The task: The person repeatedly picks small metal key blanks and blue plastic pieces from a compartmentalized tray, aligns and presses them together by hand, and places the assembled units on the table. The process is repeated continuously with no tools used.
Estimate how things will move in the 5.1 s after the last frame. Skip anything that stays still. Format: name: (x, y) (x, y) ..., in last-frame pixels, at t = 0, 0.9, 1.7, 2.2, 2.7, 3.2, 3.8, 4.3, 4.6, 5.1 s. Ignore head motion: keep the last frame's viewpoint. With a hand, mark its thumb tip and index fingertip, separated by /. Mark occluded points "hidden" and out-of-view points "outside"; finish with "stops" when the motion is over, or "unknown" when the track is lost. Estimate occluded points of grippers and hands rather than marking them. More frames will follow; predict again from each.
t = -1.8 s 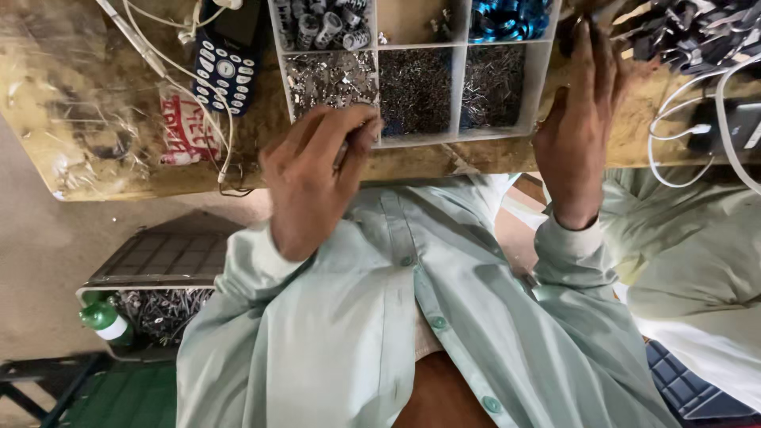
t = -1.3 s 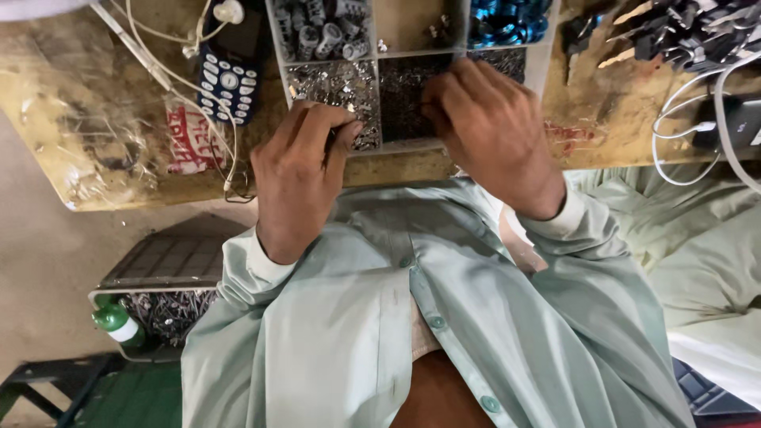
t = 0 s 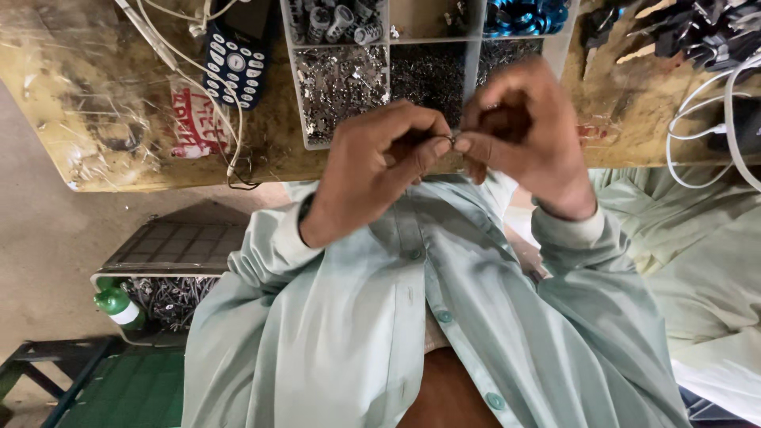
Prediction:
grey lock cylinder: hidden hidden hidden hidden hidden (446, 111) (465, 120) hidden hidden hidden
blue metal cap: hidden hidden hidden hidden hidden hidden hidden hidden (552, 0) (467, 136)
small silver shutter piece: (453, 139) (447, 136) (464, 127) (463, 149) (429, 156) hidden hidden hidden hidden hidden
left hand: (441, 145)/(444, 133) (439, 136)/(441, 129) (453, 131)/(458, 121) (453, 146)/(457, 137) (422, 156)/(427, 156) (413, 146)/(417, 146) (437, 134)/(427, 134) (442, 146)/(448, 128) (446, 150)/(451, 139) (448, 154)/(453, 145)
right hand: (455, 144)/(460, 124) (520, 94)/(523, 90) (477, 132)/(487, 127) (465, 145)/(484, 139) unknown

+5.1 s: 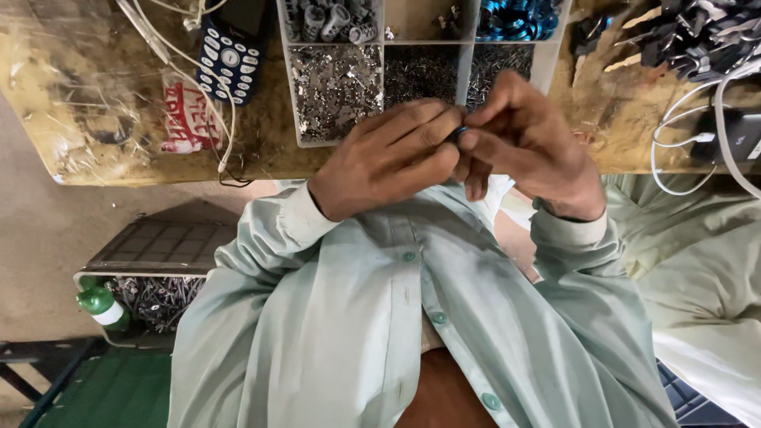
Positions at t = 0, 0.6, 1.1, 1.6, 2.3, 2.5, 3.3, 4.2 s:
black-headed key set with lock cylinder: (586, 34) (586, 34) (619, 66) (464, 123) hidden hidden hidden hidden
blue metal cap: (460, 133) (470, 169) (469, 138) (455, 153) hidden hidden hidden hidden
small silver shutter piece: hidden hidden hidden hidden hidden hidden (418, 117) (444, 127)
left hand: (441, 152)/(446, 142) (461, 178)/(473, 146) (462, 151)/(469, 117) (451, 162)/(454, 126) (340, 109)/(331, 107) (342, 112)/(329, 110) (405, 115)/(405, 105) (439, 125)/(443, 106)
right hand: (473, 136)/(479, 115) (508, 142)/(523, 111) (587, 84)/(626, 67) (462, 161)/(501, 141) (429, 109)/(436, 94) (423, 101)/(430, 92) (457, 108)/(446, 114) (451, 118)/(459, 107)

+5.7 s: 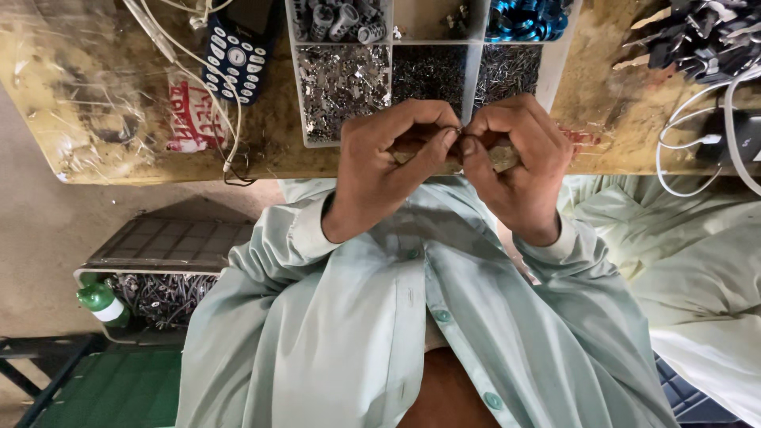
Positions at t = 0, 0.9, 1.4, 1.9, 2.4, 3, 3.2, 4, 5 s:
grey lock cylinder: hidden (381, 5) (452, 105) (457, 117) hidden hidden hidden hidden hidden
blue metal cap: hidden hidden hidden hidden hidden (544, 12) (548, 13) (467, 135) (463, 132)
left hand: (449, 132)/(449, 120) (414, 140)/(421, 137) (439, 137)/(431, 135) (453, 126)/(447, 111) (455, 153)/(465, 139) (460, 146)/(469, 140) (459, 147)/(468, 142) (455, 157)/(458, 131) (461, 142)/(468, 112)
right hand: (472, 137)/(480, 124) (419, 4)/(438, 7) (465, 113)/(450, 98) (456, 121)/(459, 90) outside (564, 9)/(568, 2) (571, 7)/(569, 5) (484, 141)/(491, 115) (612, 60)/(641, 28)

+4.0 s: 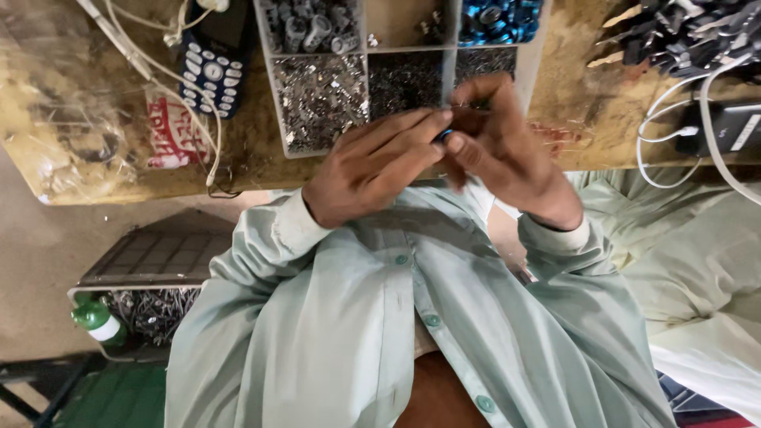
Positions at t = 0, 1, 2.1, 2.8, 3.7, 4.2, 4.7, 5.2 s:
blue metal cap: (445, 137) (439, 134) (457, 127) hidden hidden hidden hidden hidden
black-headed key set: hidden (598, 36) (504, 132) (535, 111) (559, 87) stops
left hand: (434, 158)/(432, 134) (438, 144)/(442, 114) (450, 145)/(456, 111) (464, 163)/(454, 99) (377, 122)/(377, 107) (407, 115)/(414, 88) (417, 117)/(417, 98) (423, 127)/(426, 111)
right hand: (463, 141)/(469, 116) (588, 56)/(612, 23) (488, 128)/(499, 110) (591, 131)/(554, 58) (424, 102)/(426, 94) (448, 100)/(449, 101) (444, 111)/(444, 106) (438, 116)/(452, 106)

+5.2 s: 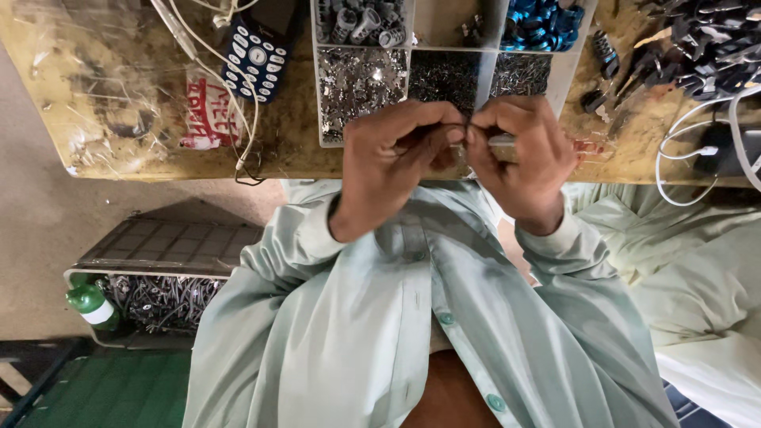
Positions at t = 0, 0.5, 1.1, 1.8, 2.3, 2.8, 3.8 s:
grey lock cylinder: hidden hidden hidden hidden (381, 22) (473, 131) (473, 140)
small silver shutter piece: (464, 128) (461, 136) (472, 126) (455, 135) (432, 139) hidden hidden
left hand: (459, 130)/(465, 114) (453, 139)/(450, 133) (462, 128)/(471, 118) (456, 150)/(459, 147) (423, 138)/(429, 137) (452, 135)/(448, 131) (455, 141)/(447, 144)
right hand: (471, 121)/(489, 112) (525, 106)/(534, 97) (482, 131)/(489, 130) (462, 139)/(469, 134) (387, 1)/outside (476, 125)/(472, 101) (494, 138)/(480, 125)

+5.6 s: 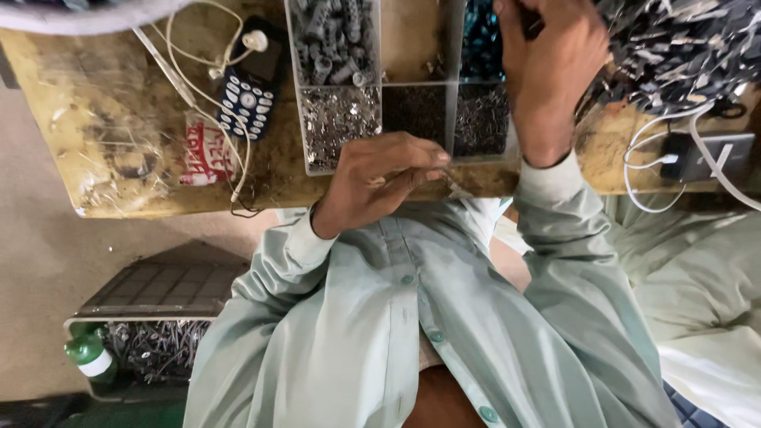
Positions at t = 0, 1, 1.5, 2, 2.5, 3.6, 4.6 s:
blue metal cap: hidden (461, 148) (449, 136) (444, 122) (453, 138) (445, 133) (440, 131)
left hand: (433, 170)/(441, 159) (433, 166)/(443, 149) (418, 157)/(445, 127) (437, 131)/(453, 108) (447, 145)/(467, 126) (432, 137)/(448, 113) (429, 135)/(443, 110)

